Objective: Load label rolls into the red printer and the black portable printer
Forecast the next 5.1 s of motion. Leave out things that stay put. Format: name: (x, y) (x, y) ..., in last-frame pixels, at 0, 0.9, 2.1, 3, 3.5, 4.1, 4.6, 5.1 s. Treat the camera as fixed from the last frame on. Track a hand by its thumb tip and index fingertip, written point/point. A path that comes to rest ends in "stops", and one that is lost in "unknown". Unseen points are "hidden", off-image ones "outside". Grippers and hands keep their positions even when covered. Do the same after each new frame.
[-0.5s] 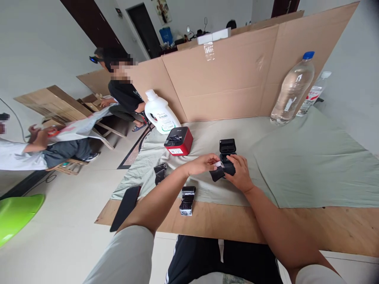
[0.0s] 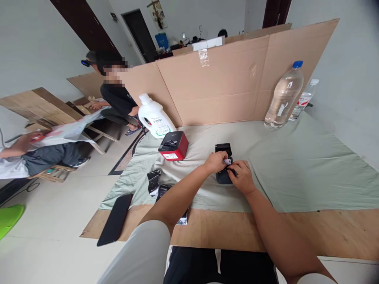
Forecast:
black portable printer: (224, 167) (223, 167) (222, 168) (224, 169) (220, 170) (265, 140) (275, 134) (277, 137)
left hand: (224, 164)/(226, 161) (224, 162)/(227, 157) (221, 154)/(223, 153) (224, 170)/(222, 161) (214, 174)/(211, 165) (242, 213)/(248, 200) (244, 219)/(252, 206) (155, 146)/(153, 144)
right hand: (230, 169)/(228, 168) (230, 169)/(226, 168) (230, 171)/(226, 169) (233, 170)/(226, 165) (218, 171)/(224, 160) (261, 143)/(274, 133) (267, 136)/(282, 130) (190, 148)/(193, 139)

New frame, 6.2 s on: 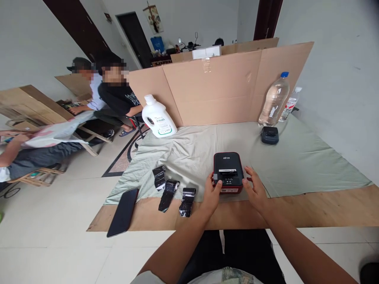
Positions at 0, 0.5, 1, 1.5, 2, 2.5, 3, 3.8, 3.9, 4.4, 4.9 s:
black label roll: (171, 189) (171, 189) (171, 189) (171, 189) (171, 189) (171, 189) (171, 189) (182, 173) (193, 173) (229, 167) (228, 169)
black label roll: hidden hidden hidden (227, 168) (227, 168) (202, 180) (152, 206) (157, 210) stops
left hand: (218, 179)/(214, 171) (215, 176)/(222, 168) (217, 176)/(217, 158) (215, 170)/(220, 161) (227, 170)/(228, 168) (200, 176)/(207, 170) (150, 205)/(155, 196) (181, 180)/(187, 172) (193, 179)/(200, 171) (228, 169)/(233, 164) (229, 171)/(231, 166)
right hand: (244, 179)/(243, 167) (236, 181)/(233, 180) (235, 181)/(233, 179) unknown

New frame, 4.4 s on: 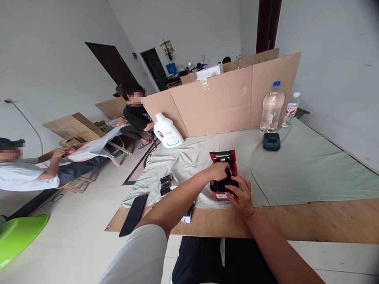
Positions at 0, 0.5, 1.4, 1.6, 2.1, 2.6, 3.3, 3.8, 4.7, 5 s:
black portable printer: (271, 141) (271, 141) (271, 141) (271, 141) (271, 141) (271, 141) (271, 141) (271, 141) (269, 139) (262, 147)
red printer with black lid: (224, 179) (224, 179) (226, 180) (226, 179) (226, 179) (228, 178) (188, 155) (176, 152) stops
left hand: (224, 176)/(230, 171) (227, 178)/(229, 173) (211, 171)/(215, 161) (212, 185)/(215, 174) (213, 186)/(215, 176) (215, 177)/(220, 173) (180, 152)/(180, 150) (169, 147)/(169, 147) (215, 190)/(216, 179) (220, 204)/(224, 190)
right hand: (229, 191)/(226, 187) (228, 190)/(227, 185) (228, 191)/(234, 180) (225, 191)/(234, 175) (224, 189)/(232, 178) (233, 187)/(239, 172) (226, 191)/(230, 173) (224, 189)/(225, 177) (262, 144)/(274, 136) (258, 151)/(268, 143)

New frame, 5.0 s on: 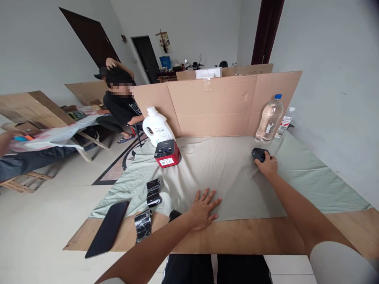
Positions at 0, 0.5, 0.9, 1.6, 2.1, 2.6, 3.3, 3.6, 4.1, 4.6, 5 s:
black portable printer: (259, 155) (221, 189) stops
black label roll with white end: hidden hidden hidden hidden hidden (221, 187) (221, 184) (220, 183) (181, 204) (155, 226) (154, 222)
black label roll: (175, 215) (175, 215) (175, 215) (175, 215) (175, 215) (175, 215) (175, 215) (175, 215) (175, 215) (175, 215) (184, 219)
left hand: (216, 215)/(221, 199) (209, 189)/(212, 180) (211, 190)/(214, 180) (214, 191)/(216, 177) (214, 192)/(215, 177) (214, 192)/(216, 179) (215, 192)/(216, 181) (213, 186)/(213, 181) (183, 201)/(184, 193) (161, 219)/(163, 211) (186, 216)/(192, 209)
right hand: (255, 159)/(265, 151) (217, 199)/(225, 185) (219, 203)/(221, 192) (220, 201)/(221, 192) (219, 201)/(224, 191) (221, 192)/(224, 180) (221, 187)/(223, 186) (222, 185)/(222, 182) (214, 199)/(212, 193) (229, 201)/(227, 195) (221, 207)/(223, 189)

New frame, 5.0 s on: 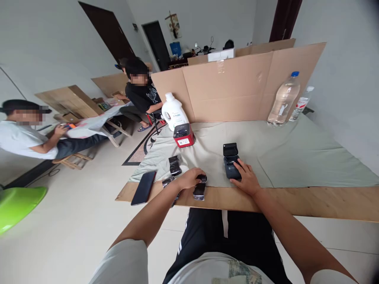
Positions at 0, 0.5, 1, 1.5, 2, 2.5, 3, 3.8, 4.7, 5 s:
black portable printer: (232, 163) (233, 164) (234, 165) (234, 166) (233, 168) (233, 169) (231, 166) (275, 130) (278, 132) (278, 132)
red printer with black lid: (184, 136) (184, 136) (184, 136) (184, 136) (184, 136) (184, 136) (184, 136) (184, 136) (186, 134) (210, 138)
black label roll: (200, 184) (236, 161) (235, 162) (233, 164) (233, 164) hidden hidden hidden hidden hidden
left hand: (202, 181)/(207, 176) (235, 162)/(236, 158) (234, 161)/(233, 159) (228, 160)/(227, 155) (218, 151)/(222, 147) (224, 162)/(232, 162) (218, 161)/(225, 158) (230, 168)/(233, 169) (178, 133)/(180, 132) (200, 140)/(200, 136)
right hand: (232, 177)/(234, 163) (232, 178)/(235, 166) (232, 176)/(238, 164) (231, 178)/(237, 162) (231, 178)/(240, 160) (230, 180)/(235, 163) (226, 177)/(233, 160) (269, 135)/(279, 128) (191, 141)/(192, 133) (218, 154)/(219, 142)

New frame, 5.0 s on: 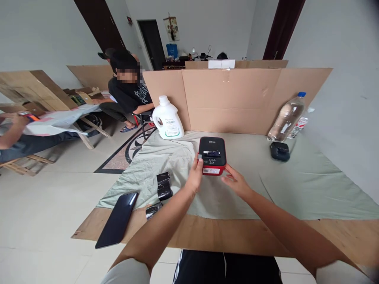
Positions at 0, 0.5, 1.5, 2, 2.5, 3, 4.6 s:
red printer with black lid: (212, 155) (239, 187) stops
left hand: (200, 158)/(200, 152) (226, 191)/(222, 182) (226, 190)/(228, 177) (225, 190)/(223, 166) (227, 177)/(230, 170) (242, 183)/(242, 178) unknown
right hand: (221, 177)/(222, 161) (251, 213)/(253, 192) (248, 193)/(247, 185) (247, 193)/(256, 179) (265, 189)/(258, 183) (261, 187)/(255, 184) (256, 186)/(252, 184)

